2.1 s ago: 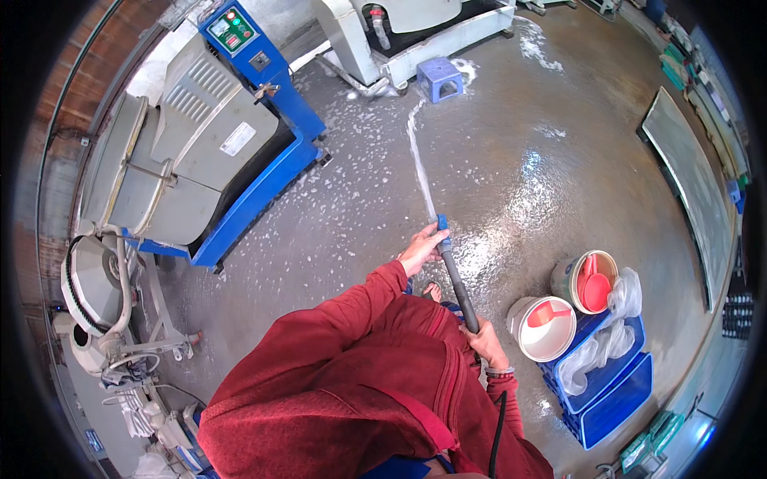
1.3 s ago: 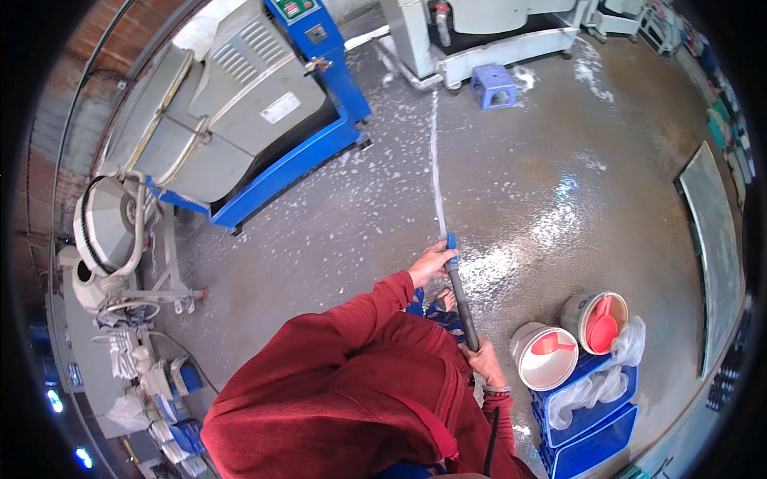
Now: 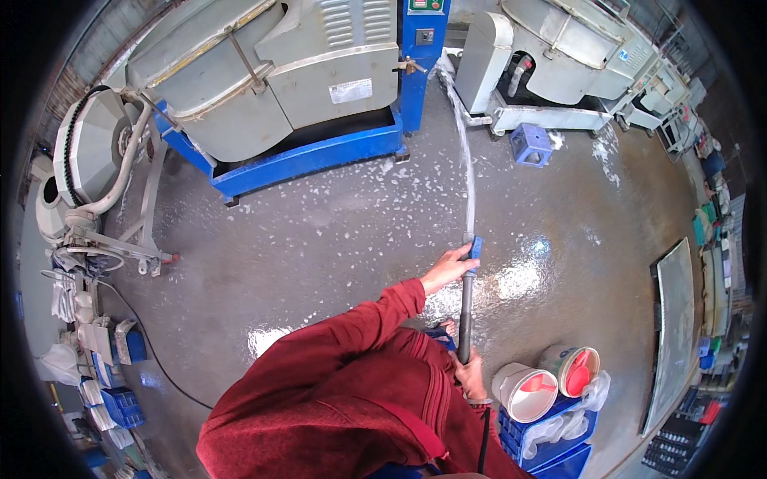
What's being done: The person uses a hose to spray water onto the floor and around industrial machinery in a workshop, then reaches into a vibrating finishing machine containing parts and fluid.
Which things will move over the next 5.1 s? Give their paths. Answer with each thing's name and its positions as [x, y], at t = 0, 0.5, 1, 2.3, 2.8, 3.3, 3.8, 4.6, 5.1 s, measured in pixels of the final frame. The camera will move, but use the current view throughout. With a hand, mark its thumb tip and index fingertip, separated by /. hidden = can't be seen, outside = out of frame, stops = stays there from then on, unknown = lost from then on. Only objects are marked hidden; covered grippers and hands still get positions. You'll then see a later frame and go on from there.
black hose with blue-tipped spray wand: [466, 304] [467, 300] [432, 310] [204, 280] [163, 247] [155, 257] [128, 256] [134, 347] [112, 350]
left hand: [478, 261]/[473, 243] [476, 253]/[473, 238] [408, 273]/[404, 273] [191, 267]/[197, 266] [161, 230]/[170, 234] [161, 232]/[168, 242] [128, 229]/[135, 233] [136, 332]/[143, 342] [110, 335]/[115, 335]
right hand: [450, 353]/[457, 348] [453, 349]/[459, 352] [452, 348]/[457, 346] [204, 291]/[219, 298] [152, 267]/[160, 264] [140, 280]/[146, 277] [123, 283]/[128, 277] [125, 357]/[131, 354] [108, 367]/[112, 361]

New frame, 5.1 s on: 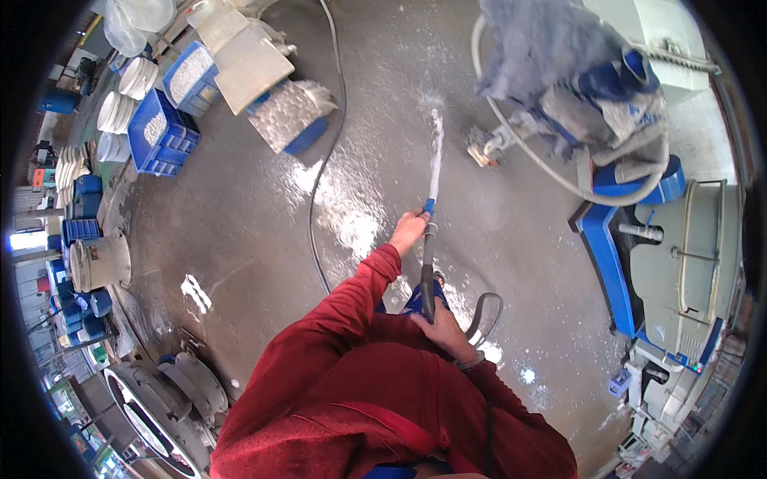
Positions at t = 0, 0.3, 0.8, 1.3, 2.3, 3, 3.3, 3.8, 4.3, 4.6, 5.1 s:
black hose with blue-tipped spray wand: [428, 263] [400, 194] [379, 55] [403, 4] outside [407, 51] [403, 106] [421, 229] [458, 358] [470, 387] [489, 436]
left hand: [426, 213]/[427, 217] [404, 141]/[402, 141] [381, 29]/[381, 33] outside outside [436, 62]/[428, 68] [445, 127]/[440, 138] [442, 294]/[448, 296] [459, 402]/[464, 398] [474, 416]/[478, 408] [509, 449]/[512, 438]
right hand: [416, 314]/[430, 303] [384, 252]/[396, 231] [363, 78]/[371, 72] [386, 21]/[397, 24] outside [374, 32]/[381, 40] [355, 74]/[368, 89] [407, 154]/[403, 165] [464, 315]/[459, 317] [477, 372]/[471, 372] [489, 432]/[486, 433]

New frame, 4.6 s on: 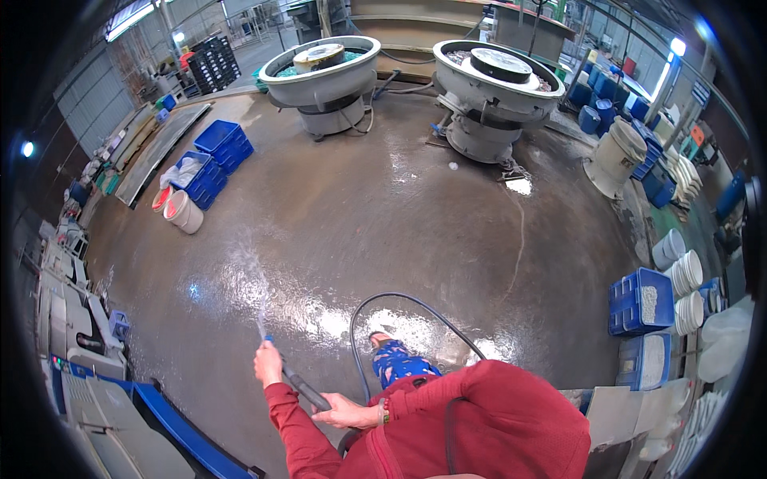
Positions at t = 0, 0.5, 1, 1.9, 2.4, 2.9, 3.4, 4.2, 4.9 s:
black hose with blue-tipped spray wand: [296, 381] [236, 324] [162, 294] hidden hidden hidden [101, 272] [102, 259] [117, 248]
left hand: [266, 341]/[264, 343] [204, 303]/[206, 310] [145, 287]/[148, 295] [122, 232]/[125, 237] [127, 214]/[130, 218] [111, 236]/[115, 239] [93, 284]/[98, 289] [96, 264]/[100, 267] [115, 245]/[122, 254]
right hand: [313, 417]/[315, 411] [246, 345]/[247, 339] [174, 303]/[174, 298] [135, 260]/[137, 262] [133, 245]/[134, 247] [112, 262]/[113, 264] [99, 262]/[101, 265] [104, 252]/[104, 254] [112, 249]/[116, 248]

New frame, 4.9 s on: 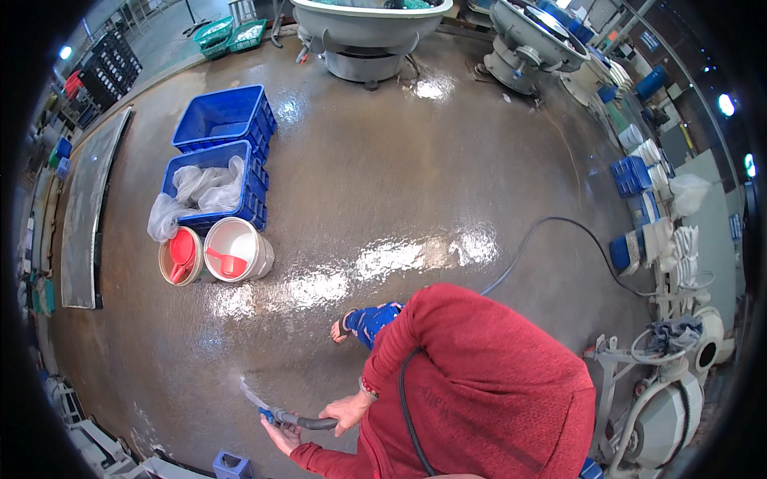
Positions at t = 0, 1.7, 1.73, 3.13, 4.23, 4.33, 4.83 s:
black hose with blue-tipped spray wand: [297, 420] [227, 424] [228, 422] outside [440, 454] [458, 452] [537, 429]
left hand: [259, 420]/[276, 414] [199, 434]/[215, 433] [201, 432]/[216, 428] outside/[354, 474] [463, 452]/[451, 449] [477, 450]/[465, 448] [554, 423]/[542, 419]
right hand: [341, 436]/[328, 425] [264, 410]/[259, 408] [267, 410]/[262, 408] outside [408, 443]/[406, 444] [431, 443]/[430, 444] [524, 424]/[524, 424]

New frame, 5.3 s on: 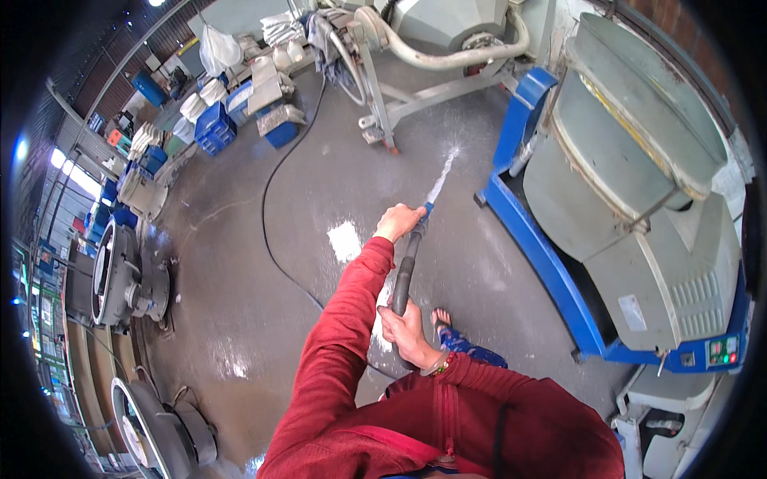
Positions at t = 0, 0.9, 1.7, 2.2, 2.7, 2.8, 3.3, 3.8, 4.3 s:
black hose with blue-tipped spray wand: [409, 261] [419, 90] [355, 5] [348, 27] [354, 30] stops
left hand: [423, 207]/[411, 217] [410, 66]/[400, 69] [335, 205]/[331, 210] [322, 175]/[319, 181] [360, 122]/[359, 124] [400, 124]/[402, 125] [469, 200]/[464, 202] [566, 284]/[562, 285] [568, 285]/[565, 283]
right hand: [381, 311]/[389, 306] [447, 140]/[450, 135] outside [352, 44]/[349, 40] [529, 201]/[530, 199] [535, 246]/[542, 245] [588, 342]/[601, 351] [599, 374]/[604, 388] [535, 392]/[536, 391]

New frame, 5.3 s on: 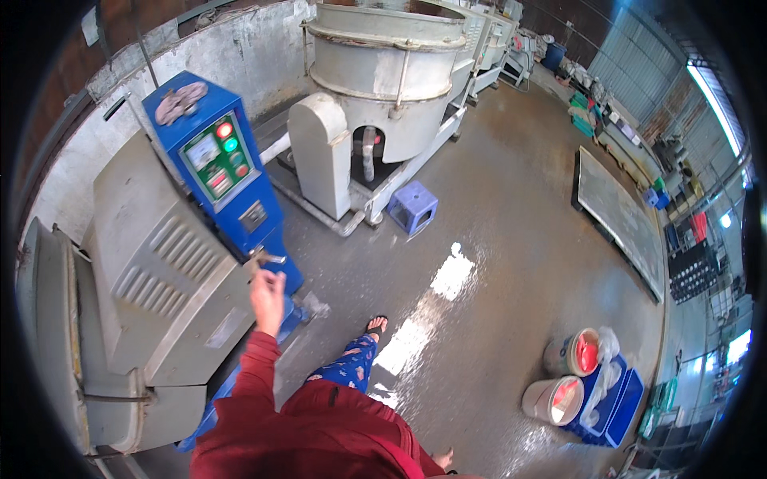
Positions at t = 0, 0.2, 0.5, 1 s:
left hand: [282, 276]/[274, 281] [301, 164]/[288, 176] [383, 28]/[374, 24] outside/[334, 1]
right hand: [434, 455]/[452, 446] [485, 368]/[508, 351] [523, 316]/[537, 302] [555, 206]/[558, 202]

